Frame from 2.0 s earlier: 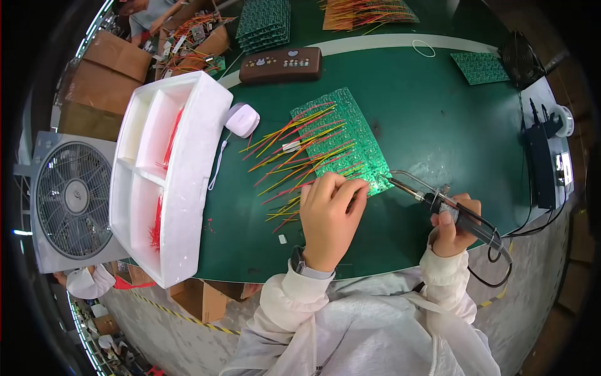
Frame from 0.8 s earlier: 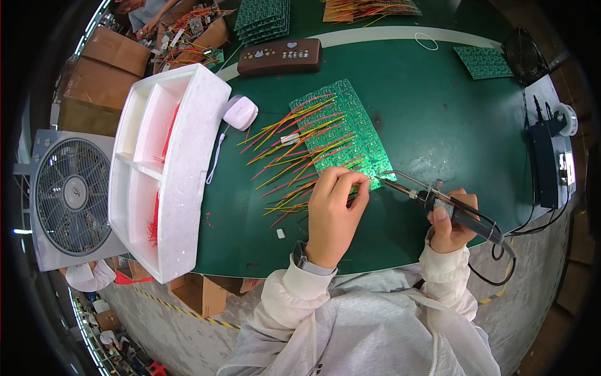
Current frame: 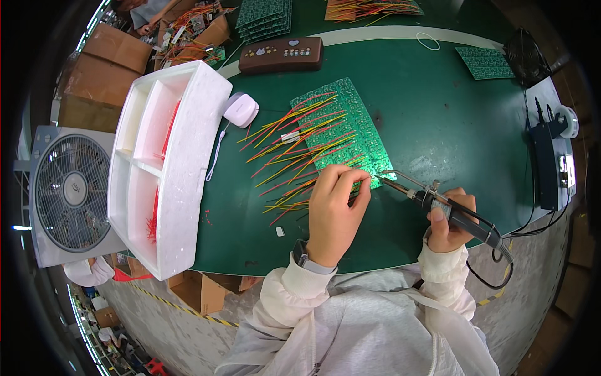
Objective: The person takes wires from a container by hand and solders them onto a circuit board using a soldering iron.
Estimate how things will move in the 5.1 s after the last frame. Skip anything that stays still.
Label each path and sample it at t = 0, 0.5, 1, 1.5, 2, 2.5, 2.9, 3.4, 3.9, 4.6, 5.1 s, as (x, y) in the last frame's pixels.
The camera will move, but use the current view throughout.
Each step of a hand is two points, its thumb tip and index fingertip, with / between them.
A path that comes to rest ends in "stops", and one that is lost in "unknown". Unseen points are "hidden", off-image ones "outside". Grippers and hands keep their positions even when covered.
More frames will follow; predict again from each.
soldering iron: (438, 204) (443, 206) (449, 188) (458, 179) (454, 175) (452, 173) (446, 119) (430, 118) (426, 117) stops
short red wire: hidden hidden hidden hidden hidden (140, 178) (334, 101) (351, 106) stops
left hand: (363, 183)/(362, 178) (364, 183)/(363, 178) (364, 182)/(362, 177) (216, 191)/(204, 179) (167, 185)/(165, 184) (135, 184)/(144, 183) (326, 108)/(325, 103) (346, 109)/(342, 109) stops
right hand: (432, 209)/(444, 203) (437, 211)/(448, 202) (450, 195)/(459, 190) (456, 186)/(465, 175) (451, 178)/(457, 168) (450, 178)/(458, 169) (440, 124)/(449, 114) (421, 117)/(433, 114) (414, 118)/(427, 114) stops

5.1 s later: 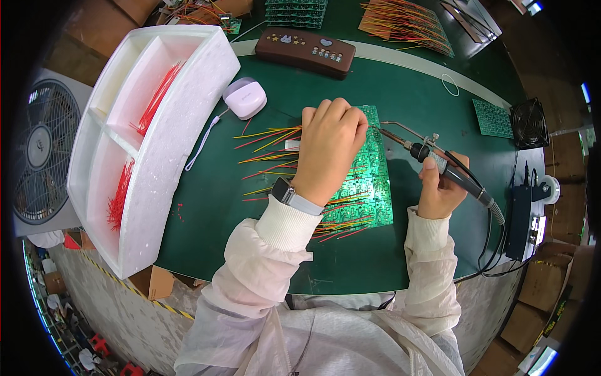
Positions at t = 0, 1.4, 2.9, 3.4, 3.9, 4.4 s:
soldering iron: (434, 159) (440, 161) (438, 175) (437, 175) (434, 179) (434, 180)
short red wire: hidden hidden hidden hidden (117, 191) (229, 208)
left hand: (360, 128)/(360, 125) (360, 128)/(360, 126) (130, 185)/(128, 181) (137, 175)/(136, 169) (122, 195)/(118, 194) (219, 213)/(216, 207)
right hand: (424, 158)/(434, 155) (431, 160)/(443, 157) (432, 183)/(444, 172) (430, 182)/(438, 171) stops

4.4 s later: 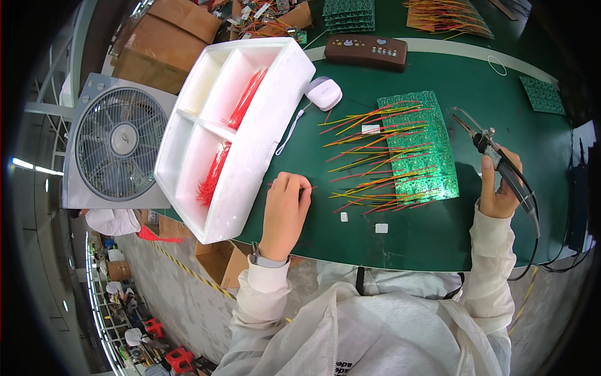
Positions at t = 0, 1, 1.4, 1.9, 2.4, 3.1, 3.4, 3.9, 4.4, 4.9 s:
soldering iron: (490, 152) (493, 157) (490, 157) (489, 157) (488, 159) (489, 157) (491, 157) (488, 161) (518, 152) (504, 151)
short red wire: (313, 187) (432, 127) (433, 127) (434, 128) (434, 129) (435, 128) (435, 128) (435, 129) hidden hidden
left hand: (303, 192)/(301, 186) (422, 129)/(422, 126) (424, 130)/(424, 126) (424, 129)/(425, 127) (424, 130)/(426, 129) (425, 130)/(426, 129) (426, 127)/(426, 125) (429, 132)/(428, 128) (429, 132)/(428, 128) (337, 150)/(328, 138)
right hand: (486, 159)/(494, 148) (488, 155)/(497, 151) (485, 155)/(494, 152) (485, 155)/(494, 152) (482, 159)/(491, 156) (484, 160)/(492, 154) (484, 160)/(492, 154) (482, 166)/(491, 157) (512, 155)/(521, 149) (497, 156)/(508, 145)

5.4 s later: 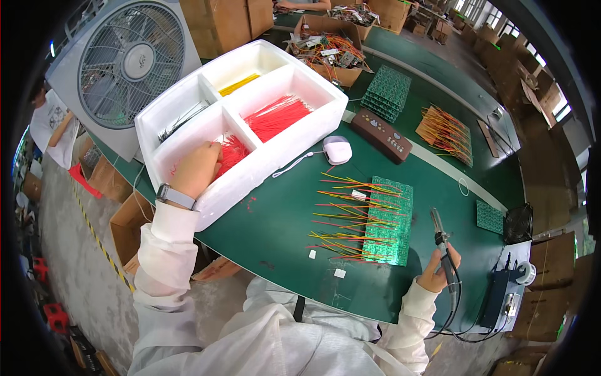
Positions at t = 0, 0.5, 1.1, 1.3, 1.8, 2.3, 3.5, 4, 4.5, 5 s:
soldering iron: (443, 248) (442, 248) (439, 261) (436, 261) (436, 271) (436, 272) (433, 269) (433, 268) (460, 272) (456, 267)
short red wire: hidden (222, 144) (404, 211) (403, 214) (404, 226) (402, 230) (400, 230) (401, 230) hidden hidden
left hand: (215, 164)/(216, 158) (218, 145)/(217, 145) (394, 212)/(394, 206) (396, 217)/(395, 214) (394, 228)/(398, 225) (393, 229)/(396, 226) (393, 230)/(396, 227) (394, 230)/(397, 228) (395, 229)/(400, 227) (197, 137)/(199, 130)
right hand: (438, 250)/(447, 245) (437, 252)/(446, 246) (433, 264)/(442, 258) (433, 264)/(443, 259) (432, 271)/(440, 270) (433, 271)/(440, 270) (429, 269)/(437, 267) (427, 268)/(435, 266) (458, 273)/(464, 269) (448, 266)/(458, 265)

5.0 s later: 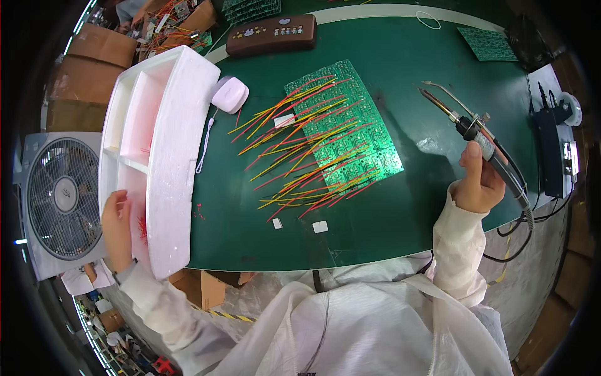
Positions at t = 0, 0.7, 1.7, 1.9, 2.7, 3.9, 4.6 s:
soldering iron: (481, 141) (466, 155) (467, 160) (461, 171) (458, 180) hidden (453, 188)
short red wire: hidden (131, 191) (242, 192) (298, 186) (381, 147) stops
left hand: (128, 201)/(126, 194) (130, 203)/(130, 199) (237, 194)/(233, 191) (292, 193)/(291, 188) (371, 150)/(371, 148) (372, 157)/(372, 154) (370, 154)/(373, 153)
right hand: (468, 145)/(483, 134) (456, 162)/(470, 147) (459, 167)/(474, 151) (451, 175)/(467, 162) (446, 181)/(462, 171) unknown

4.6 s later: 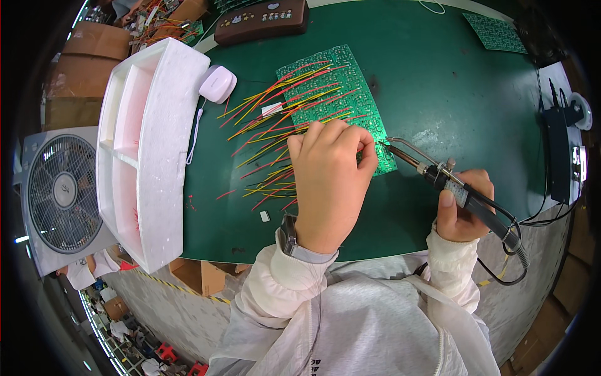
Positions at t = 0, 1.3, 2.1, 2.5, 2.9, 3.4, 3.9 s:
soldering iron: (453, 188) (467, 189) (475, 163) (473, 165) (466, 193) stops
short red wire: (225, 194) (225, 194) (225, 194) (231, 191) (384, 159) stops
left hand: (362, 146)/(365, 146) (367, 146)/(369, 148) (347, 168)/(330, 140) (232, 194)/(228, 190) (373, 165)/(374, 157) stops
right hand: (439, 190)/(457, 176) (456, 192)/(475, 177) (464, 168)/(482, 156) (460, 172)/(478, 160) (453, 197)/(473, 186) (454, 199)/(472, 190) (448, 198)/(468, 190)

